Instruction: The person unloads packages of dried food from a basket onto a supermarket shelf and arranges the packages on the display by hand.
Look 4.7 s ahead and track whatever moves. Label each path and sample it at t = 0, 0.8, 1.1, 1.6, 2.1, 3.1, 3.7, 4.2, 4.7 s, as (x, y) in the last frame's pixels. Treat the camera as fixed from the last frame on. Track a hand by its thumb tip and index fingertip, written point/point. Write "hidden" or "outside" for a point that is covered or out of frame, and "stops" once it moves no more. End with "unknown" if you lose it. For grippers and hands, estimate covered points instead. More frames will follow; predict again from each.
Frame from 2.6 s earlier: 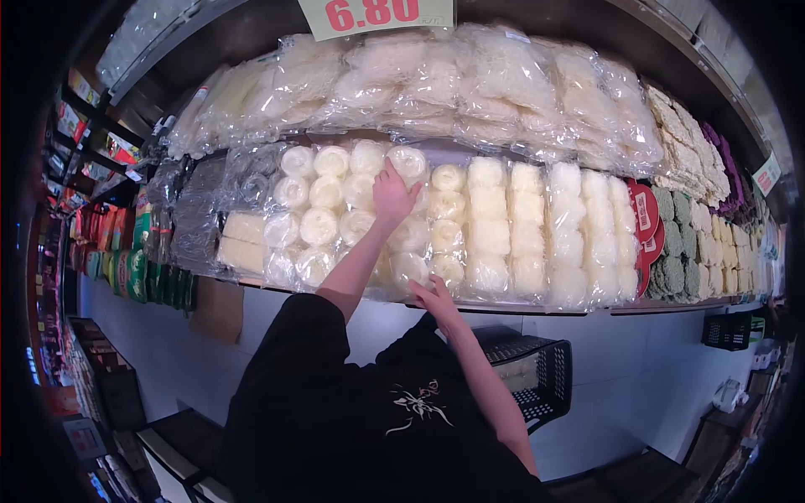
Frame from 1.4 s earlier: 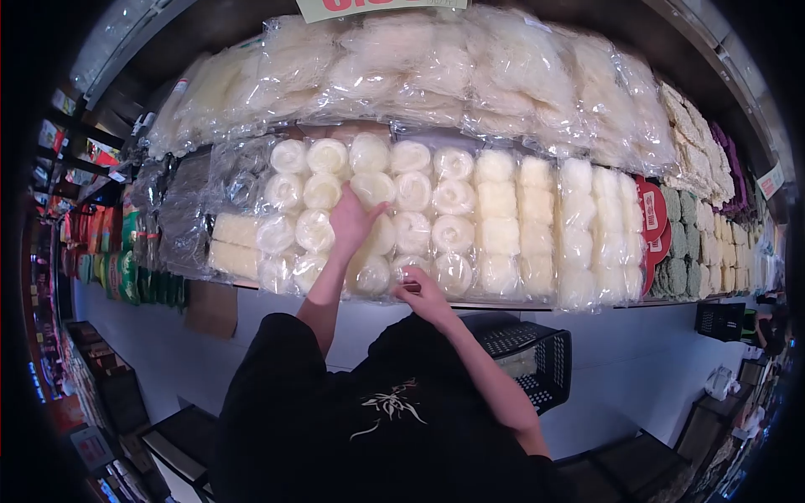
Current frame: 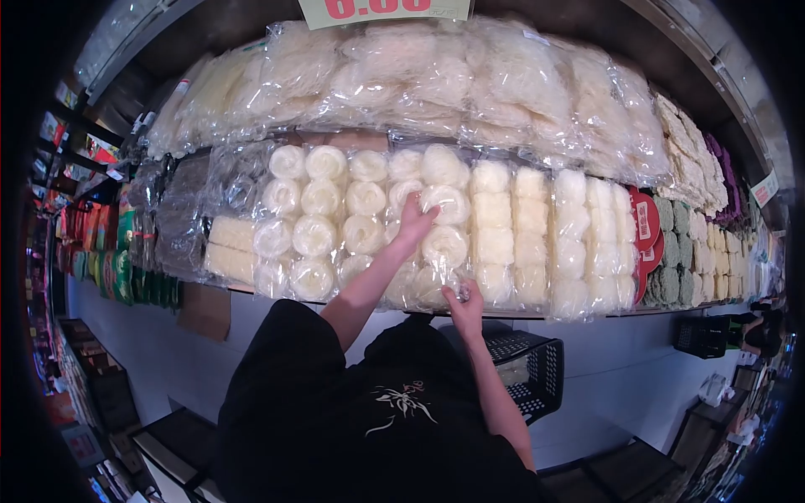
black basket with green handle: (523, 373) (523, 373) (523, 373) (523, 373) (523, 373) (520, 385) (526, 389) (521, 392) (521, 392)
pack of round cream noodle nests: (444, 226) (369, 223) stops
pack of square noodle bundles: hidden hidden hidden hidden (563, 388) (509, 353) (520, 362) (526, 435) (587, 323)
left hand: (439, 209)/(428, 196) (364, 200)/(355, 170) (389, 212)/(374, 176) (397, 220)/(391, 184) (529, 383)/(536, 380) (476, 442)/(475, 440) (485, 442)/(482, 440) (501, 419)/(491, 416) (554, 255)/(580, 274)
right hand: (445, 288)/(456, 282) (373, 287)/(380, 267) (398, 315)/(399, 291) (509, 405)/(512, 401) (490, 409)/(492, 406) (472, 356)/(477, 366) (496, 373)/(493, 375) (529, 441)/(527, 446) (585, 411)/(582, 419)

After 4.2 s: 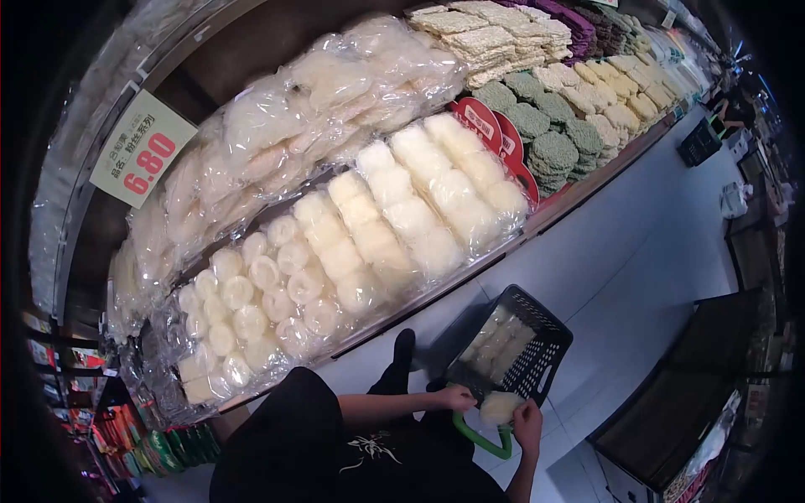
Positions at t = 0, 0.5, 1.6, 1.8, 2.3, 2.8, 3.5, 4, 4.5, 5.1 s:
pack of square noodle bundles: (501, 407) (383, 275) (369, 230) stops
pack of square noodle bundles: hidden hidden hidden (514, 353) (514, 353) (514, 353) (509, 351) (514, 349) (519, 382) (429, 323)
left hand: (478, 403)/(473, 404) (308, 243)/(369, 233) (341, 215)/(311, 199) (378, 267)/(357, 240) (444, 297)/(433, 255) (436, 276)/(437, 249) (417, 271)/(391, 249) (414, 275)/(408, 248) (464, 345)/(477, 327) (336, 279)/(386, 276)
right hand: (520, 409)/(522, 415) (455, 366)/(468, 376) (442, 347)/(442, 343) (489, 408)/(492, 409) (469, 407)/(470, 415) (491, 387)/(494, 383) (497, 366)/(490, 383) (507, 367)/(501, 372) (531, 391)/(527, 395) (465, 450)/(505, 415)

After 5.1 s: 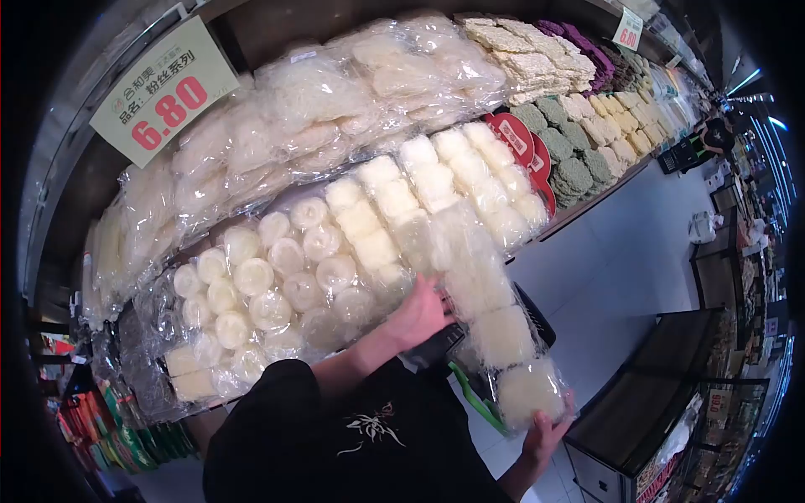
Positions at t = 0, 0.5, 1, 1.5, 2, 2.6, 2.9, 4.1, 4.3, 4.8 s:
black basket with green handle: (528, 327) (528, 327) (528, 327) (495, 341) (501, 369) (508, 375) (514, 366) (490, 357) (494, 363) (478, 364)
pack of square noodle bundles: (491, 314) (372, 237) stops
pack of square noodle bundles: hidden hidden hidden hidden hidden (479, 355) (479, 355) (467, 349) (483, 357) (480, 408)
left hand: (419, 271)/(459, 271) (338, 187)/(315, 189) (357, 212)/(318, 196) (379, 233)/(345, 207) (517, 262)/(529, 227) (512, 330)/(531, 316) (450, 415)/(454, 404) (441, 415)/(446, 410) (448, 417)/(453, 413) (445, 398)/(442, 394)
right hand: (541, 417)/(558, 388) (406, 288)/(406, 290) (441, 341)/(442, 337) (456, 383)/(462, 391) (424, 396)/(429, 405) (417, 402)/(420, 408) (459, 392)/(454, 393) (446, 361)/(447, 368) (468, 362)/(465, 369) (480, 405)/(489, 407)

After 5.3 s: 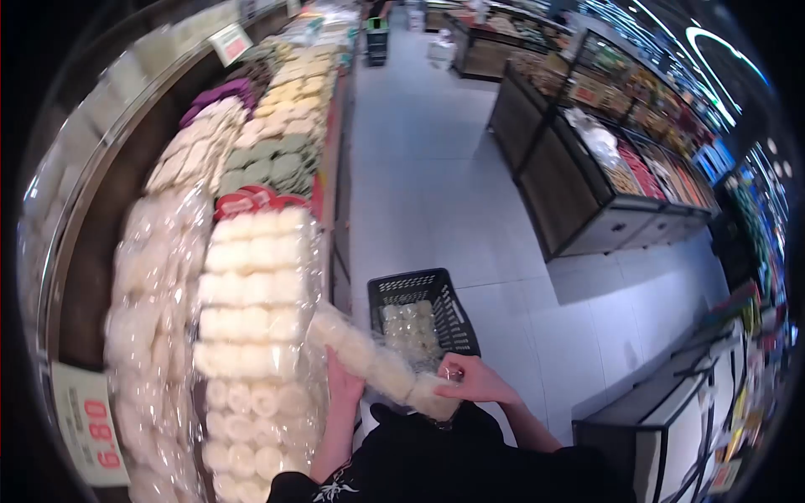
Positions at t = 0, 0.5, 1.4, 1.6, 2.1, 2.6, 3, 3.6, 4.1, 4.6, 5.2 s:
black basket with green handle: (421, 324) (421, 324) (421, 324) (421, 324) (421, 324) (421, 324) (421, 324) (411, 317) (404, 310) (400, 293) (405, 278)
pack of square noodle bundles: (381, 365) (296, 404) (259, 381) (240, 353) (246, 358) stops
pack of square noodle bundles: hidden hidden hidden hidden hidden (394, 332) (394, 332) (392, 329) (390, 325) (443, 310) (324, 275)
left hand: (326, 347)/(351, 335) (252, 404)/(259, 396) (211, 377)/(222, 378) (196, 350)/(200, 355) (208, 353)/(196, 373) (260, 378)/(236, 374) (444, 361)/(439, 352) (441, 385)/(439, 383) (432, 357)/(427, 351) (428, 328)/(424, 327) (260, 285)/(282, 264)
right hand: (440, 391)/(448, 376) (369, 400)/(368, 388) (311, 375)/(315, 367) (274, 332)/(284, 323) (283, 347)/(294, 321) (443, 364)/(443, 358) (441, 344)/(440, 342) (400, 354)/(404, 352) (393, 343)/(398, 346) (439, 307)/(441, 309) (385, 291)/(377, 285)

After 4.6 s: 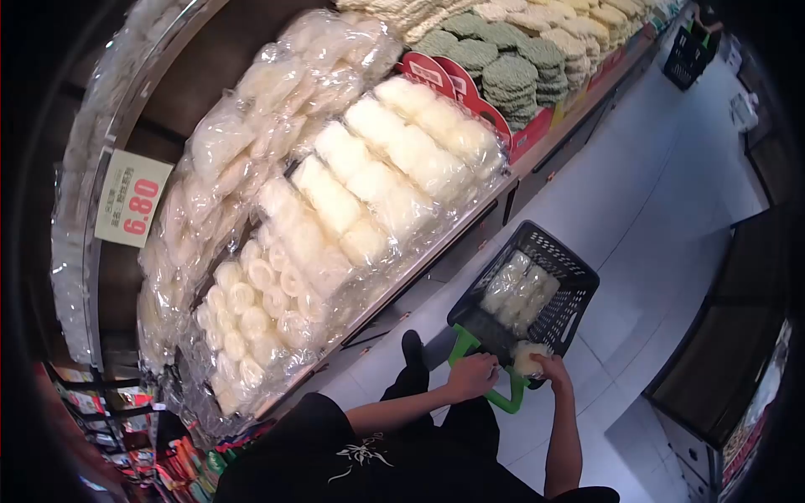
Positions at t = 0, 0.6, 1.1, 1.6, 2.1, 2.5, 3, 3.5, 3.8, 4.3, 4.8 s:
black basket with green handle: (526, 296) (545, 286) (545, 286) (545, 286) (545, 286) (545, 286) (545, 286) (545, 286) (549, 281) (540, 292) (558, 273)
pack of square noodle bundles: (532, 360) (434, 257) (344, 190) (342, 193) (353, 198) (352, 198) (358, 210) (347, 200) stops
pack of rounded noodle bundles: (536, 302) (536, 302) (536, 302) (536, 302) (536, 302) (536, 302) (536, 302) (536, 302) (536, 302) (551, 287) (551, 283)
left hand: (495, 372)/(494, 366) (356, 197)/(410, 190) (319, 164)/(307, 170) (335, 158)/(308, 144) (345, 165)/(308, 151) (362, 172)/(327, 157) (366, 171)/(344, 161) (534, 344)/(537, 327) (512, 375)/(519, 365) (489, 375)/(491, 371) (514, 359)/(519, 352)
right hand: (532, 356)/(533, 355) (463, 367)/(471, 341) (379, 221)/(392, 210) (387, 229)/(400, 212) (447, 254)/(454, 229) (540, 357)/(544, 347) (538, 357)/(539, 350) (542, 324)/(542, 323) (532, 324)/(537, 322) (525, 318)/(545, 315) (525, 306)/(534, 318)

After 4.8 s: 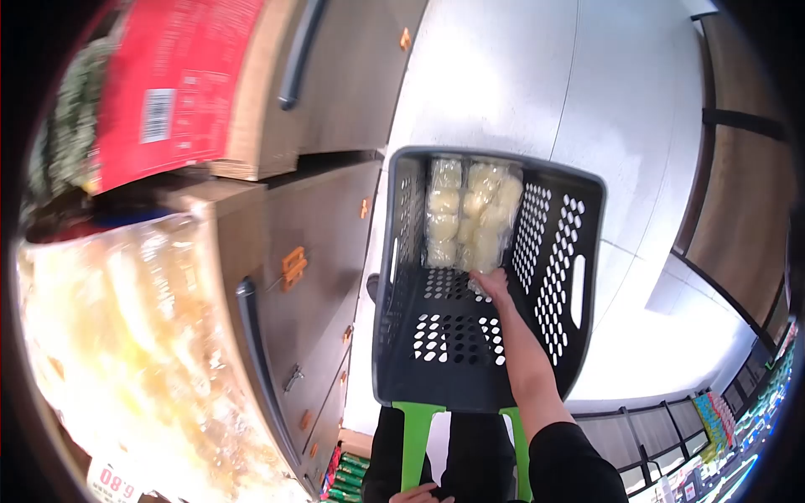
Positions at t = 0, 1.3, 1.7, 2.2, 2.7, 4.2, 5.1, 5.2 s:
black basket with green handle: (487, 283) (409, 452) (409, 452) (409, 452) (409, 452) (465, 368) (419, 381) (412, 382)
pack of rounded noodle bundles: (494, 224) outside (134, 459) (123, 418) (130, 392) (138, 409) hidden hidden
pack of rounded noodle bundles: (474, 207) (474, 207) (474, 207) (474, 207) (474, 207) (474, 207) (477, 226) (478, 229)

